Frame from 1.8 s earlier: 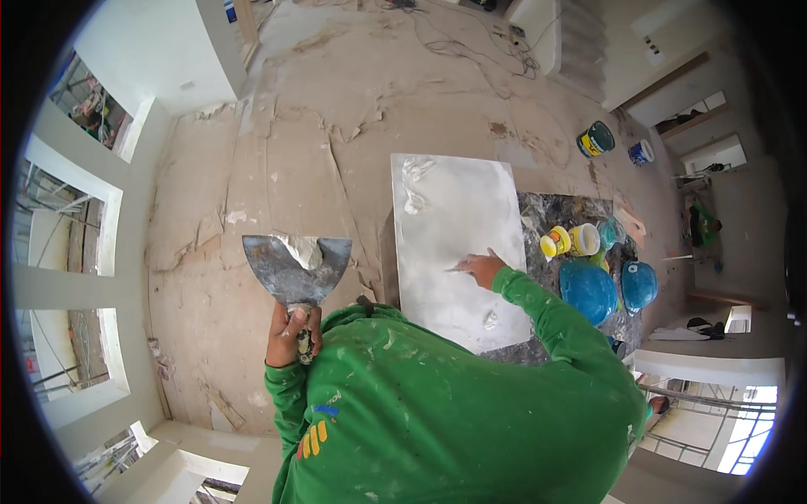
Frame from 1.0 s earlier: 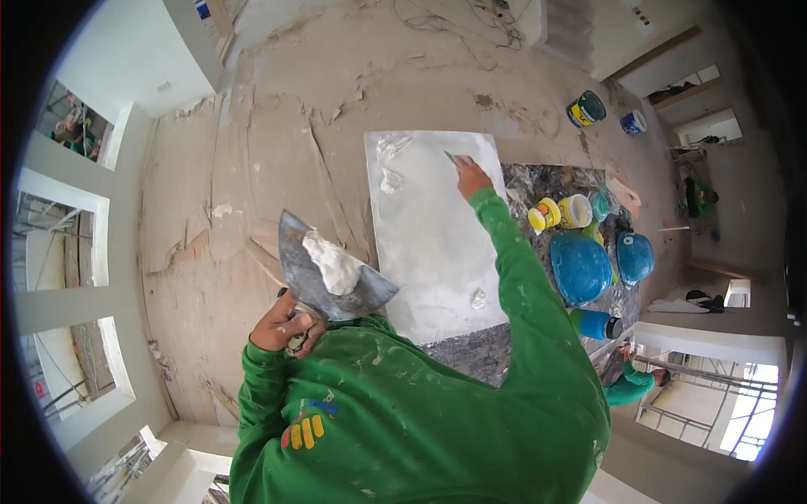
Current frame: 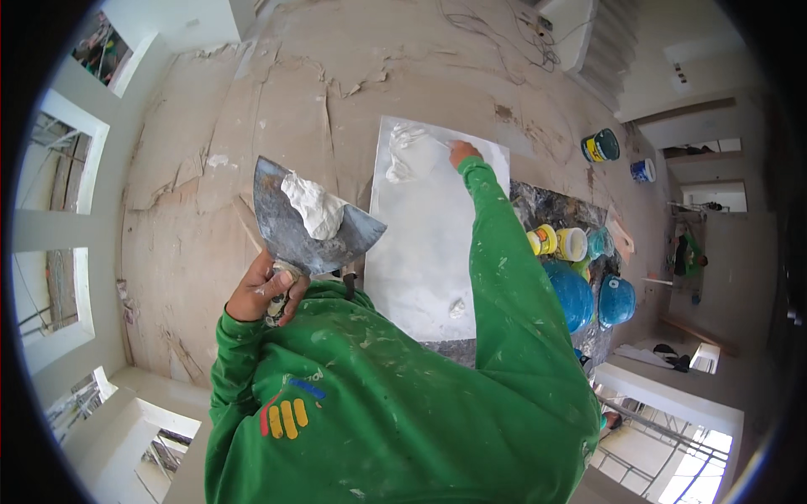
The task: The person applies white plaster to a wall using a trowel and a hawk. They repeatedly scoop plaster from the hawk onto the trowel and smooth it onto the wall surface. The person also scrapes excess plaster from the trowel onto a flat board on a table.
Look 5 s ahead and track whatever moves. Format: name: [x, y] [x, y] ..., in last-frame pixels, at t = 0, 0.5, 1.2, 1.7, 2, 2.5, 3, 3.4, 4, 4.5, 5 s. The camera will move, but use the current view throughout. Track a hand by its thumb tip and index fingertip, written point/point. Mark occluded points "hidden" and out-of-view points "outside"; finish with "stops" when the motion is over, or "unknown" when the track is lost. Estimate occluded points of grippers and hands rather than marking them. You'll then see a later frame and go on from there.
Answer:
wide fan-shaped putty knife: [306, 232] [305, 232] [351, 253] [275, 223] [259, 232] [164, 259] [79, 307] [63, 333] hidden hidden hidden
small rectangular metal scraper: [448, 145] [410, 280] [459, 219] [393, 199] [405, 291] [174, 251] [74, 298] hidden hidden hidden [35, 280]
left hand: [287, 272]/[302, 237] [288, 268]/[302, 243] [318, 284]/[334, 268] [259, 262]/[271, 234] [244, 271]/[257, 243] [138, 289]/[170, 262] [88, 318]/[66, 302] [70, 347]/[71, 334] unknown
right hand: [455, 149]/[446, 140] [428, 278]/[406, 267] [462, 239]/[451, 218] [406, 209]/[395, 198] [417, 294]/[403, 282] [187, 277]/[162, 245] [68, 288]/[73, 281] unknown

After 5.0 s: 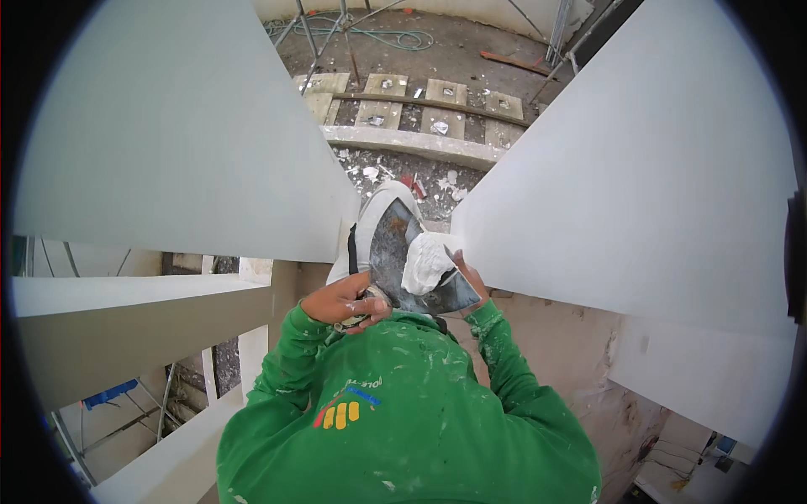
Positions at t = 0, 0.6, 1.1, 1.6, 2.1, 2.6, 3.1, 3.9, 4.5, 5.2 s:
wide fan-shaped putty knife: [406, 267] [401, 146] [326, 87] [379, 94] [460, 1] outside [360, 29] [420, 74] [356, 35] [429, 81]
small rectangular metal scraper: [454, 267] [467, 211] [501, 162] [506, 151] [523, 124] [503, 28] outside [347, 50] [305, 20] [332, 87]
left hand: [387, 301]/[384, 307] [398, 169]/[397, 172] [326, 104]/[328, 108] [380, 108]/[379, 114] [461, 13]/[458, 18] outside [381, 26]/[382, 32] [430, 57]/[428, 65] [371, 18]/[369, 28] [432, 56]/[432, 75]
right hand: [453, 252]/[438, 258] [477, 212]/[479, 214] [509, 159]/[514, 150] [512, 153]/[510, 161] [526, 126]/[525, 131] [505, 27]/[508, 30] outside [347, 45]/[342, 49] [308, 15]/[307, 16] [318, 85]/[322, 94]

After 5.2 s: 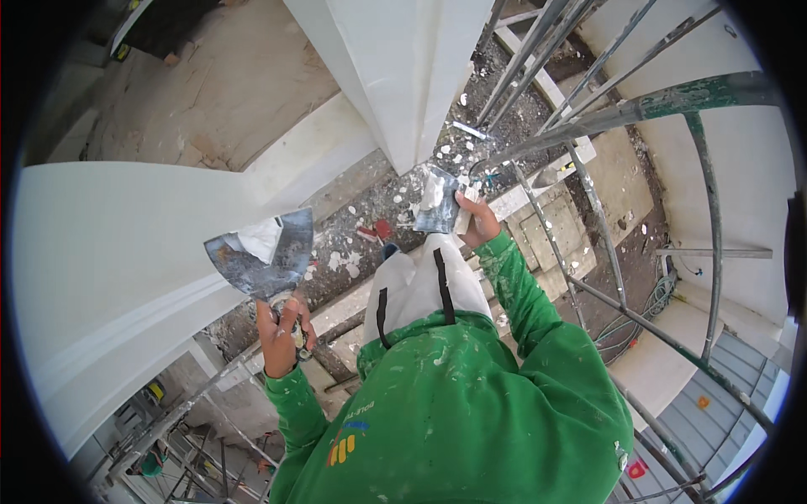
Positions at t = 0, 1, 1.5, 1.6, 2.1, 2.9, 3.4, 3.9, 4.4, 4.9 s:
wide fan-shaped putty knife: [264, 260] [392, 198] [384, 199] [385, 199] [415, 204] [393, 205] [394, 201] [392, 202] [394, 215] [372, 221]
small rectangular metal scraper: [441, 203] [445, 124] [439, 124] [434, 134] [427, 198] [433, 143] [444, 125] [434, 150] [431, 188] [431, 166]
left hand: [291, 303]/[280, 278] [394, 217]/[395, 206] [389, 218]/[388, 207] [390, 218]/[389, 207] [398, 215]/[410, 206] [387, 221]/[391, 206] [389, 217]/[394, 202] [390, 219]/[393, 204] [384, 226]/[392, 212] [373, 235]/[372, 219]
right hand: [459, 191]/[446, 186] [460, 133]/[442, 127] [441, 134]/[431, 127] [436, 143]/[427, 136] [433, 199]/[422, 192] [438, 152]/[430, 143] [449, 125]/[441, 117] [439, 161]/[432, 150] [445, 195]/[430, 185] [437, 165]/[436, 162]

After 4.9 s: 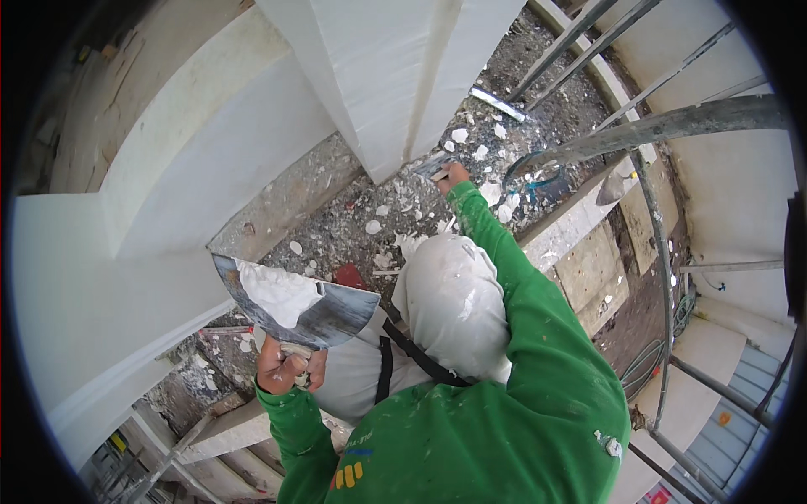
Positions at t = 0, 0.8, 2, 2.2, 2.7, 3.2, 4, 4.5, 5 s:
wide fan-shaped putty knife: [294, 310] [140, 479] hidden hidden hidden hidden hidden hidden hidden
small rectangular metal scraper: [432, 166] [478, 62] hidden hidden hidden hidden [637, 174] [434, 136] [454, 81]
right hand: [444, 163]/[441, 159] [500, 50]/[489, 53] unknown

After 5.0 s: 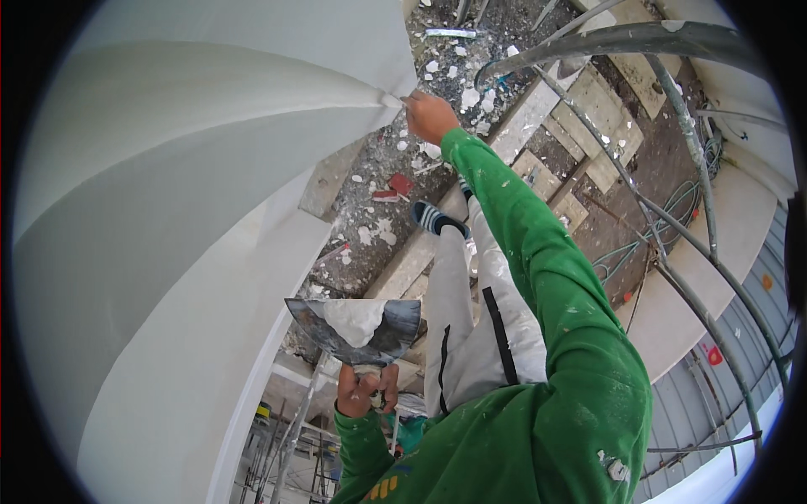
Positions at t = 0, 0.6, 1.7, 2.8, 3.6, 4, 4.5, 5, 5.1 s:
wide fan-shaped putty knife: [356, 335] [358, 352] [399, 359] [407, 271] [404, 282] [396, 329] [397, 446] outside outside
small rectangular metal scraper: [403, 101] [396, 99] [472, 91] [430, 85] [409, 63] [423, 49] outside hidden hidden
left hand: [370, 377]/[368, 339] [370, 400]/[373, 351] [415, 405]/[414, 362] [426, 293]/[421, 277] [424, 322]/[421, 292] [421, 391]/[415, 336] [427, 488]/[426, 449] outside outside
right hand: [413, 111]/[406, 103] [413, 109]/[400, 98] [475, 82]/[482, 81] [435, 82]/[434, 84] [420, 60]/[414, 65] [422, 36]/[415, 43] outside unknown

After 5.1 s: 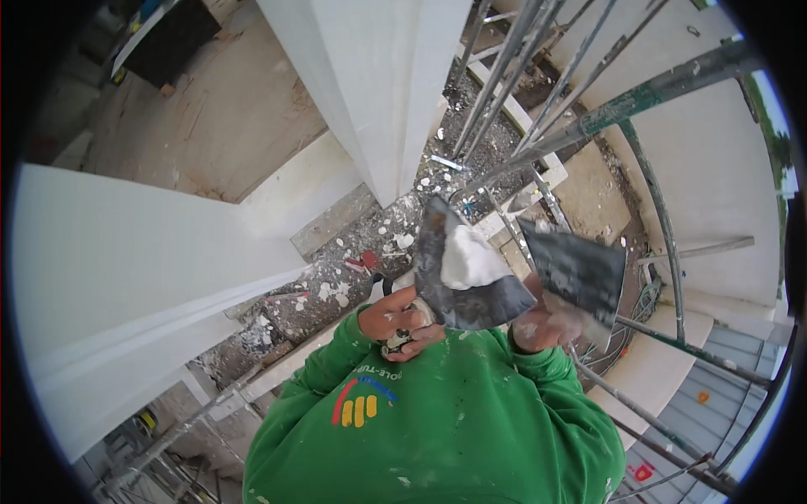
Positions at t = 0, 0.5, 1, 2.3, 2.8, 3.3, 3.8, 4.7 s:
wide fan-shaped putty knife: [456, 280] [427, 253] [339, 264] [405, 203] [396, 180] [360, 215] [397, 263] [150, 278]
small rectangular metal scraper: [575, 277] [495, 265] [428, 269] [438, 180] [440, 132] [443, 202] [449, 223] hidden
left hand: [420, 310]/[451, 295] [401, 290]/[419, 255] [333, 291]/[335, 265] [365, 235]/[372, 227] [394, 239]/[401, 230] [337, 247]/[342, 205] [351, 311]/[389, 269] [205, 316]/[188, 279]
right hand: [563, 288]/[567, 272] [514, 284]/[507, 270] [459, 273]/[443, 256] [444, 199]/[427, 172] [458, 153]/[445, 130] [472, 173]/[436, 169] [470, 230]/[425, 216] unknown

